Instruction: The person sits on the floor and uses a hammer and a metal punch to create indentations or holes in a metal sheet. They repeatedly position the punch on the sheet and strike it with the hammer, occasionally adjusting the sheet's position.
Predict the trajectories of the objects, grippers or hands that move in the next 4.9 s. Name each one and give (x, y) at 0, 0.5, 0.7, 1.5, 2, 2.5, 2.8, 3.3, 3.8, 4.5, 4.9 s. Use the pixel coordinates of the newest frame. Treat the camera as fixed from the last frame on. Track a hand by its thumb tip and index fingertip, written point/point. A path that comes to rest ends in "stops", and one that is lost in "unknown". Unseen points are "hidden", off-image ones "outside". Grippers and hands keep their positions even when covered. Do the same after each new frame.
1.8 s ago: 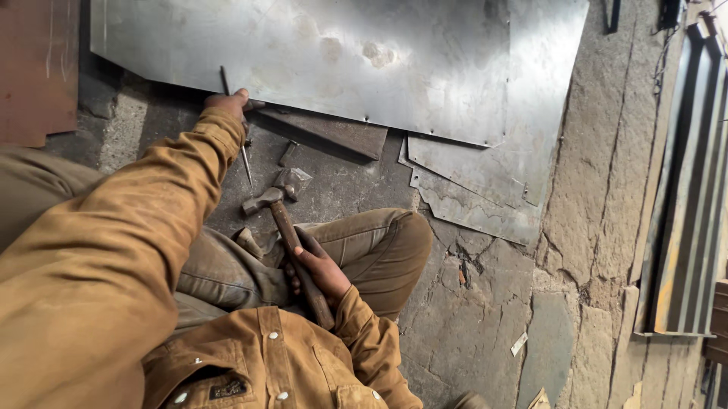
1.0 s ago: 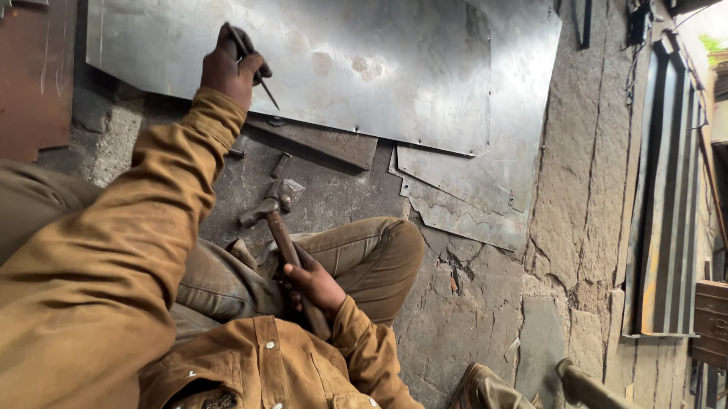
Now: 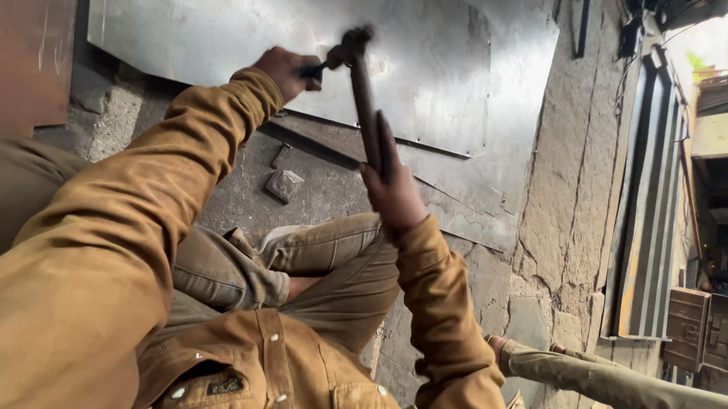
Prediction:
ball-peen hammer with wooden handle: (366, 114) (354, 130) (320, 208) (283, 243) (280, 229) (281, 229) (284, 235) (284, 236) (397, 141) (640, 190) (315, 214)
long thin metal punch: (305, 74) (299, 75) (279, 70) (139, 89) (225, 106) (225, 91) (240, 38) (262, 59) (305, 76) (311, 81) (277, 72)
large metal sheet with punched edges: (296, 48) (296, 48) (296, 48) (314, 42) (366, 54) stops
left hand: (319, 86)/(317, 78) (313, 80)/(313, 74) (296, 58)/(293, 57) (140, 37)/(114, 32) (238, 81)/(219, 88) (244, 82)/(226, 91) (240, 34)/(232, 34) (274, 47)/(264, 43) (313, 86)/(315, 83) (319, 92)/(318, 89) (296, 69)/(296, 70)
right hand: (371, 152)/(383, 129) (349, 182)/(367, 135) (315, 240)/(331, 200) (286, 255)/(282, 226) (285, 245)/(281, 220) (285, 242)/(282, 219) (288, 246)/(283, 223) (291, 247)/(286, 223) (377, 200)/(401, 165) (421, 161)/(434, 137) (316, 242)/(324, 215)

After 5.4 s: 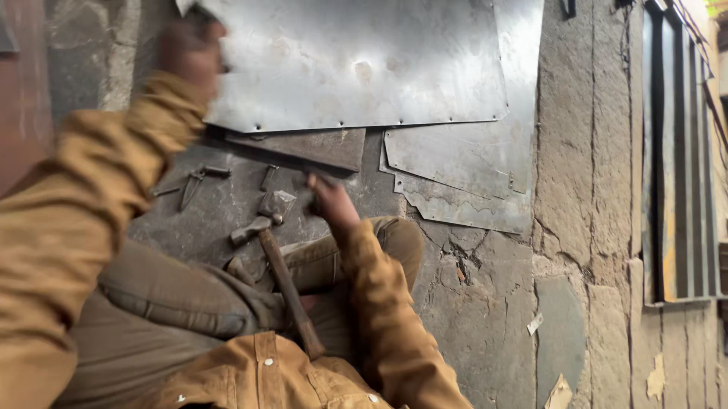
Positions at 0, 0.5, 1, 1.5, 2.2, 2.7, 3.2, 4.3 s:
ball-peen hammer with wooden handle: (284, 278) (284, 278) (284, 278) (284, 278) (284, 278) (284, 278) (284, 278) (287, 253)
long thin metal punch: (207, 32) (173, 34) (211, 37) (146, 85) (132, 74) (135, 99) (132, 86) (222, 72)
large metal sheet with punched edges: (341, 48) (341, 31) (340, 61) outside (218, 19) (217, 35) (229, 42) (224, 34)
left hand: (221, 25)/(225, 38) (189, 16)/(177, 48) (234, 34)/(215, 53) (174, 64)/(171, 77) (143, 44)/(128, 55) (143, 47)/(126, 65) (145, 56)/(121, 69) (223, 51)/(215, 52)
right hand: (313, 187)/(307, 179) (333, 136)/(332, 141) (354, 182)/(348, 185) (347, 99)/(341, 108) (300, 100)/(303, 103) (295, 100)/(299, 105) (295, 106)/(298, 110) (288, 285)/(298, 241)

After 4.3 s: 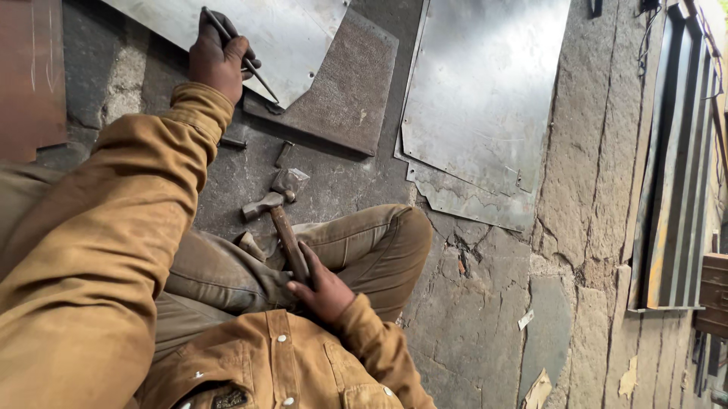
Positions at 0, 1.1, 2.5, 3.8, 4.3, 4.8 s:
ball-peen hammer with wooden handle: (291, 245) (448, 87) (285, 271) (286, 251) (329, 214) (373, 120)
long thin metal punch: (241, 56) (299, 78) (116, 40) (252, 47) (277, 68) (299, 68)
large metal sheet with punched edges: (250, 20) (250, 20) (249, 7) (274, 23) stops
left hand: (244, 34)/(235, 34) (319, 91)/(312, 82) (141, 8)/(115, 22) (257, 27)/(249, 24) (297, 59)/(292, 54) (311, 82)/(309, 68)
right hand: (292, 279)/(304, 236) (419, 163)/(451, 113) (340, 165)/(335, 154) (292, 273)/(295, 242) (324, 255)/(326, 237) (359, 175)/(384, 116)

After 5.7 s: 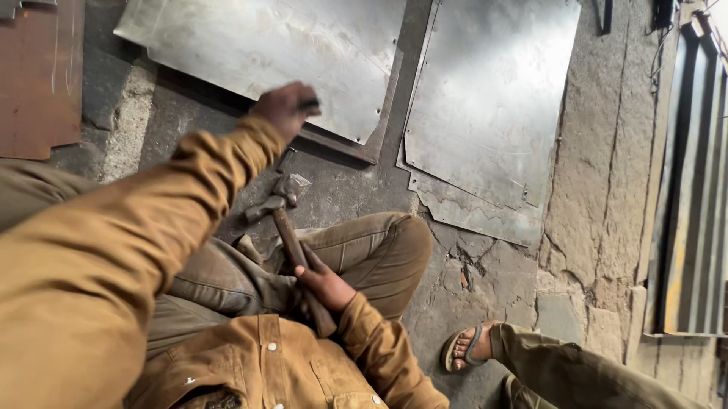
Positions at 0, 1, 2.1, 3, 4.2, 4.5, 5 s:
ball-peen hammer with wooden handle: (295, 252) (293, 254) (293, 254) (330, 207) (341, 205) (283, 253) (300, 266)
long thin metal punch: (303, 107) (222, 66) (215, 4) (284, 66) (279, 76) (283, 64) (236, 199)
large metal sheet with punched edges: (284, 40) (337, 26) (342, 35) (341, 38) (341, 38) (341, 38) (351, 29)
small round metal nut: (281, 114) (281, 114) (281, 114) (281, 114) (281, 114) (279, 119) (276, 128)
left hand: (313, 111)/(306, 111) (238, 77)/(226, 82) (220, 15)/(218, 22) (301, 55)/(304, 58) (298, 61)/(296, 63) (300, 43)/(302, 55) (266, 95)/(259, 98)
right hand: (300, 272)/(306, 239) (414, 128)/(408, 133) (411, 140)/(415, 144) (324, 246)/(332, 234) (334, 245)/(354, 208) (285, 268)/(287, 237) (325, 265)/(321, 251)

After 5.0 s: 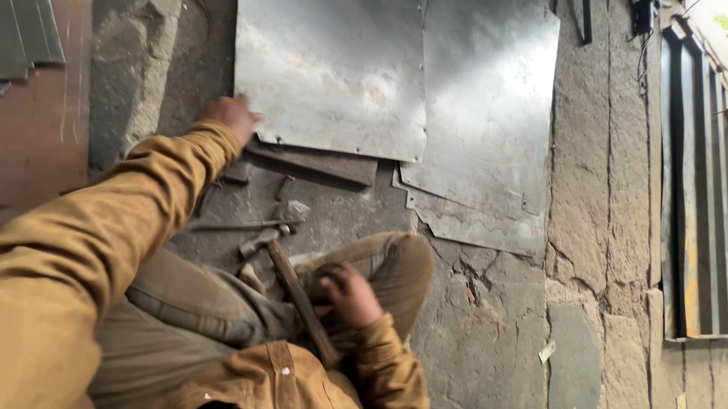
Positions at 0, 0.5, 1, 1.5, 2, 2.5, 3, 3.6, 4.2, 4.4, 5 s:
ball-peen hammer with wooden handle: (293, 286) (293, 286) (306, 257) (322, 148) (297, 149) (323, 140) (309, 154) (297, 161) (335, 227) (325, 189) (309, 144)
large metal sheet with punched edges: (332, 59) (332, 52) (321, 55) (314, 55) (315, 58) (324, 57) (326, 60) (327, 56) (275, 52) (259, 53) (272, 63)
small round metal nut: (268, 153) (266, 161) (226, 172) stops
left hand: (257, 125)/(251, 128) (256, 99)/(236, 98) (254, 92)/(233, 93) (254, 93)/(233, 97) (257, 92)/(235, 97) (268, 98)/(246, 102) (272, 99)/(249, 100) (271, 99)/(253, 100) (221, 98)/(201, 118) (222, 108)/(211, 131) (240, 109)/(234, 122)
right hand: (322, 281)/(318, 268) (273, 186)/(272, 162) (300, 287)/(307, 253) (292, 167)/(299, 152) (313, 174)/(324, 140) (315, 185)/(332, 150) (312, 187)/(326, 154) (299, 198)/(310, 165) (328, 267)/(345, 227) (320, 235)/(340, 197) (307, 184)/(320, 153)

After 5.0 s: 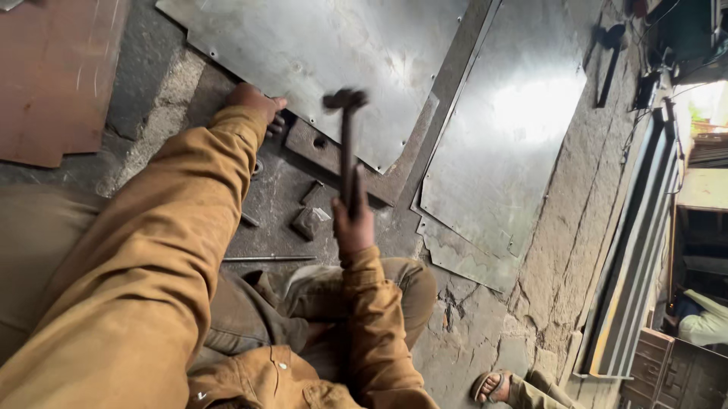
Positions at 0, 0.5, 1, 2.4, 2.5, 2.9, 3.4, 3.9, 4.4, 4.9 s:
ball-peen hammer with wooden handle: (347, 159) (339, 162) (400, 202) (654, 312) (570, 297) (391, 131) (342, 215) (342, 215) (342, 215) (345, 193)
large metal sheet with punched edges: (330, 55) (336, 50) (303, 35) (305, 30) (301, 33) (298, 30) outside (300, 60) (359, 49) (334, 39)
left hand: (281, 95)/(270, 106) (280, 81)/(270, 78) (266, 84)/(249, 86) (246, 61)/(244, 68) (245, 60)/(241, 66) (246, 58)/(236, 60) (273, 31)/(261, 39) (277, 179)/(269, 190) (235, 71)/(230, 81) (255, 86)/(253, 110)
right hand: (335, 203)/(358, 173) (331, 213)/(360, 181) (364, 247)/(404, 218) (514, 227)/(529, 210) (402, 170)/(426, 152) (354, 167)/(391, 142) (375, 197)/(374, 184) (373, 153)/(365, 153) (326, 198)/(341, 181) (332, 208)/(335, 204)

